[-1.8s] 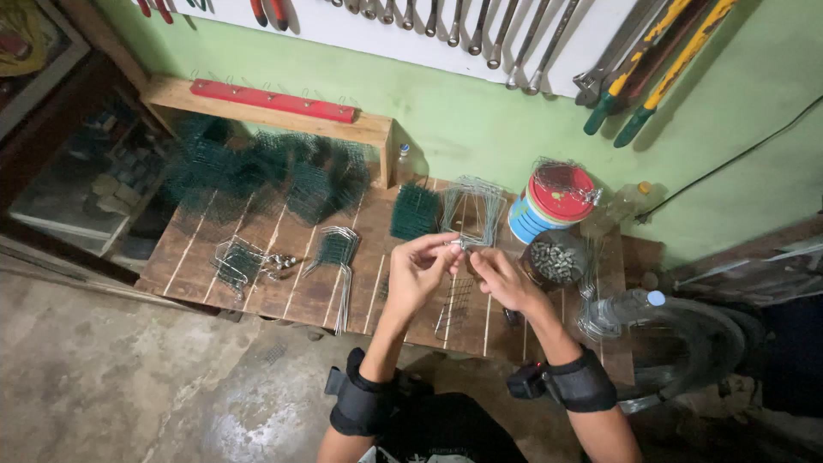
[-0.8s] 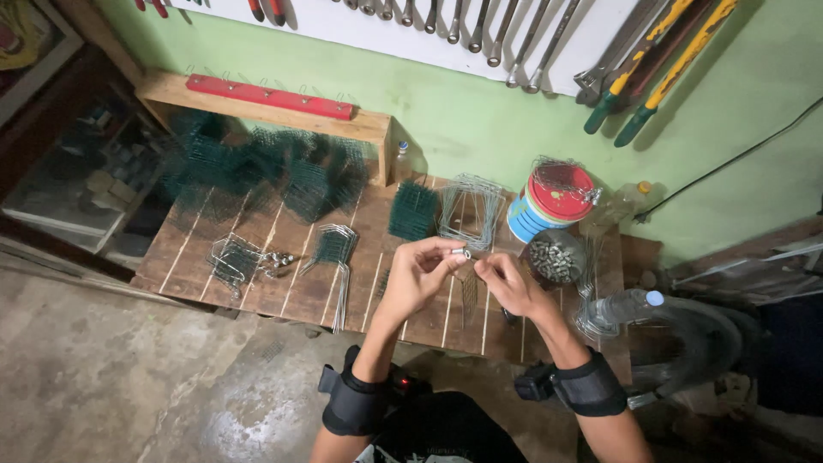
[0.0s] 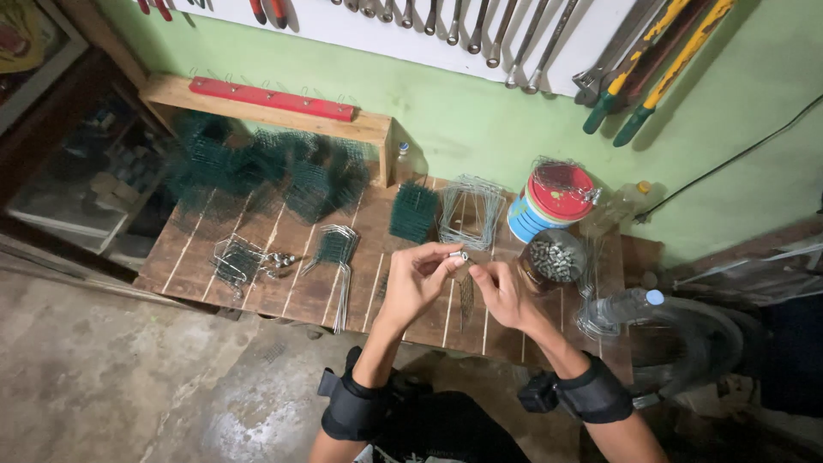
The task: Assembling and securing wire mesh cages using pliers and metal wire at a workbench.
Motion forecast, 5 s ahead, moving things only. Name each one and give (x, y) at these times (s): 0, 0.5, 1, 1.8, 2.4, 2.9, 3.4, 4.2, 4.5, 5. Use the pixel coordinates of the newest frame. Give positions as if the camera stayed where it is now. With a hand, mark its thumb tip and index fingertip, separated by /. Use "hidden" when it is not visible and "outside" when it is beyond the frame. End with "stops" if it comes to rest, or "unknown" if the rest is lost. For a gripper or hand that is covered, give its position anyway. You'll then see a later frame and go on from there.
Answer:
red-handled pliers: hidden hidden hidden (471, 268) (470, 270) (466, 256) (459, 255) (467, 267) stops
U-shaped wire frame with mesh and metal weight: (465, 288) (463, 285) (462, 283) (455, 249) (451, 247) (453, 246) (450, 245) (450, 250) (450, 249) (449, 243)
left hand: (457, 260)/(461, 245) (454, 258)/(456, 241) (450, 254)/(450, 239) (443, 255)/(443, 241) (445, 254)/(443, 242) stops
right hand: (473, 271)/(482, 282) (466, 265)/(485, 283) (464, 262)/(476, 278) (448, 272)/(473, 260) (454, 276)/(459, 263) (477, 258)/(467, 236) (467, 263)/(459, 236) (465, 276)/(472, 259) (455, 288)/(466, 271) (448, 267)/(461, 251)

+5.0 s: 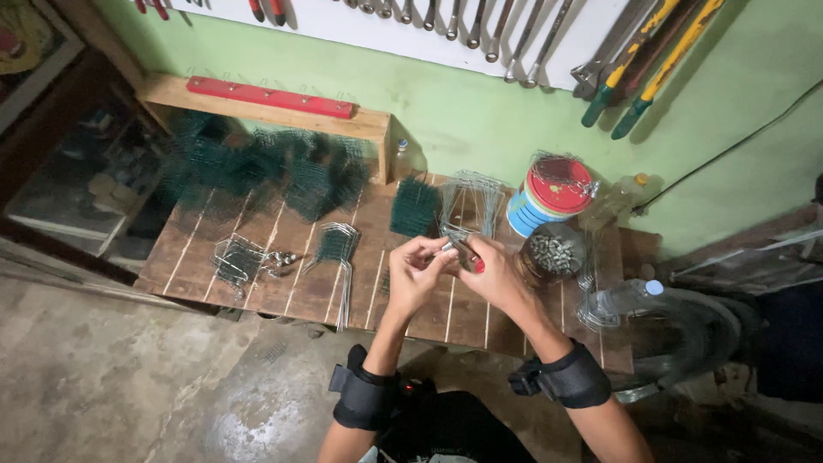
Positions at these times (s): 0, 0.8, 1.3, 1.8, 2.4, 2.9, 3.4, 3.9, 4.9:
red-handled pliers: (472, 260) (497, 257) (475, 281) (467, 297) (474, 300) stops
U-shaped wire frame with mesh and metal weight: (450, 239) (439, 237) (423, 246) (418, 231) (432, 210) (410, 169) (380, 194) (371, 213) (383, 238)
left hand: (450, 253)/(449, 242) (442, 252)/(442, 240) (432, 260)/(429, 256) (429, 257)/(426, 242) (422, 242)/(413, 236) (377, 228)/(374, 215) (305, 195)/(301, 181) (313, 218)/(319, 204) (339, 242)/(338, 229)
right hand: (449, 264)/(462, 247) (468, 273)/(495, 254) (468, 281)/(475, 274) (464, 304)/(469, 297) (456, 207)/(430, 211) (405, 194)/(405, 185) (375, 204)/(373, 198) (365, 225)/(364, 221) (381, 255)/(385, 249)

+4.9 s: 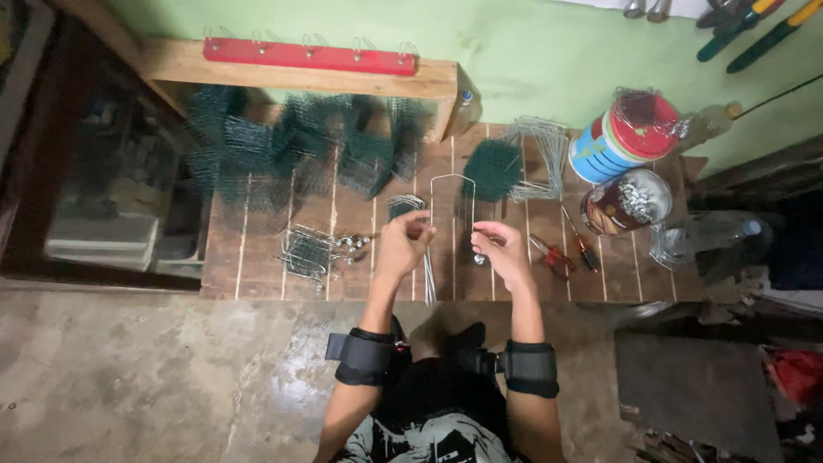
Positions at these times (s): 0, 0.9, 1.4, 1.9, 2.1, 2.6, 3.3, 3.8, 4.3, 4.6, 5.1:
U-shaped wire frame with mesh and metal weight: (451, 207) (544, 217) (511, 230) (515, 225) (515, 224) (530, 240) stops
left hand: (433, 230)/(428, 215) (522, 231)/(520, 215) (491, 243)/(487, 238) (498, 241)/(496, 231) (496, 246)/(492, 232) (483, 246)/(477, 238) (459, 242)/(454, 227) (436, 234)/(426, 222) (408, 223)/(399, 208) (395, 209)/(384, 189) (415, 187)/(405, 161)
right hand: (474, 235)/(473, 226) (552, 238)/(551, 231) (519, 245)/(517, 239) (525, 240)/(524, 233) (526, 240)/(523, 230) (532, 249)/(528, 232) (530, 233)/(530, 224) (504, 225)/(505, 216) (468, 218)/(471, 207) (461, 208)/(467, 191) (484, 192)/(494, 168)

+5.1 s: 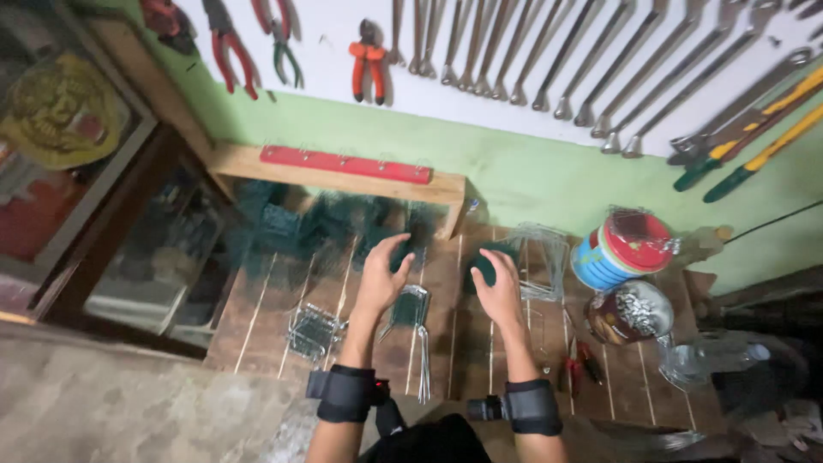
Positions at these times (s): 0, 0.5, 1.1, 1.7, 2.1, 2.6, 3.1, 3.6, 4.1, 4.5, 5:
left hand: (412, 257)/(405, 235) (465, 261)/(462, 239) (565, 302)/(558, 280) (599, 311)/(593, 287) (601, 318)/(597, 296) (599, 324)/(591, 298) (644, 351)/(619, 314) (748, 387)/(718, 349) (679, 388)/(668, 364) (671, 395)/(655, 364) (673, 387)/(651, 372)
right hand: (474, 269)/(484, 250) (535, 271)/(546, 250) (627, 306)/(638, 286) (630, 320)/(639, 300) (631, 325)/(641, 307) (667, 339)/(678, 322) (717, 351)/(727, 332) outside (703, 400)/(698, 380) (669, 400)/(665, 395) (735, 400)/(725, 401)

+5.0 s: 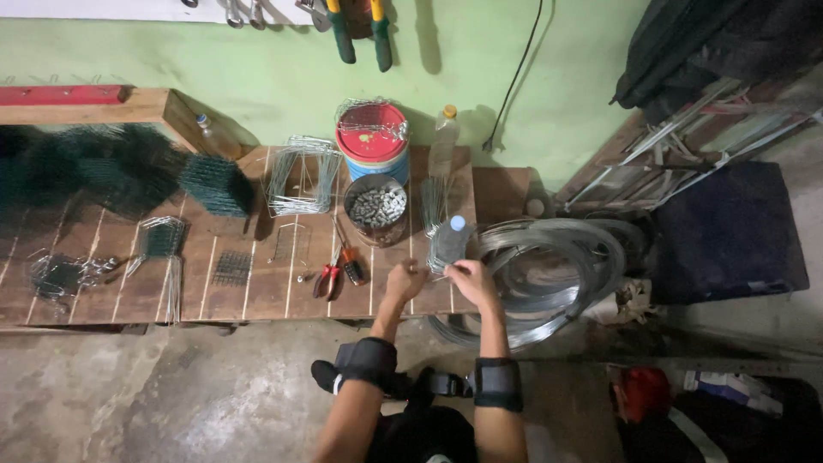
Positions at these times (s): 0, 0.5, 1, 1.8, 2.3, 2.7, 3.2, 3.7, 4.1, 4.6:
bent wire frame with one long end: (437, 264) (415, 243) (340, 218) (247, 233) (208, 203) (256, 189) (193, 182) (96, 156) (97, 155) (79, 156)
left hand: (426, 269)/(413, 260) (396, 248)/(397, 232) (315, 237)/(318, 216) (216, 253)/(218, 235) (186, 216)/(187, 203) (218, 201)/(223, 191) (167, 190)/(168, 177) (68, 169)/(74, 157) (70, 167)/(77, 154) (49, 166)/(55, 153)
right hand: (446, 268)/(447, 272) (428, 270)/(430, 269) (369, 243)/(372, 212) (275, 257)/(278, 234) (279, 221)/(283, 205) (278, 210)/(279, 192) (268, 197)/(271, 182) (208, 174)/(213, 157) (208, 168)/(214, 153) (231, 175)/(240, 131)

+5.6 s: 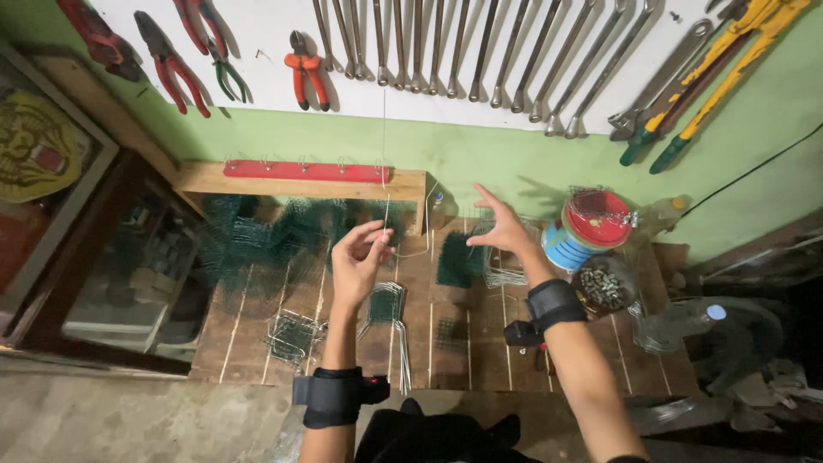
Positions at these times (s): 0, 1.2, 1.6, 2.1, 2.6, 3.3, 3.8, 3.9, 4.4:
bent wire frame with one long end: (408, 229) (461, 250) (475, 261) (474, 275) (470, 277) (470, 274) (473, 274) (475, 275) (471, 282)
small green wire mesh square: (475, 219) (474, 232) (481, 252) (476, 272) (470, 273) (470, 273) (473, 273) (475, 274) (471, 279)
left hand: (385, 237)/(383, 224) (430, 245)/(439, 229) (443, 256)/(456, 243) (454, 280)/(462, 261) (450, 283)/(453, 267) (445, 280)/(449, 265) (453, 285)/(456, 257) (451, 285)/(457, 260) (456, 309)/(459, 278)
right hand: (469, 243)/(476, 182) (492, 246)/(494, 229) (504, 259)/(509, 250) (496, 269)/(498, 249) (485, 278)/(488, 245) (497, 258)/(493, 243) (493, 260)/(494, 238) (495, 260)/(499, 239) (494, 270)/(497, 258)

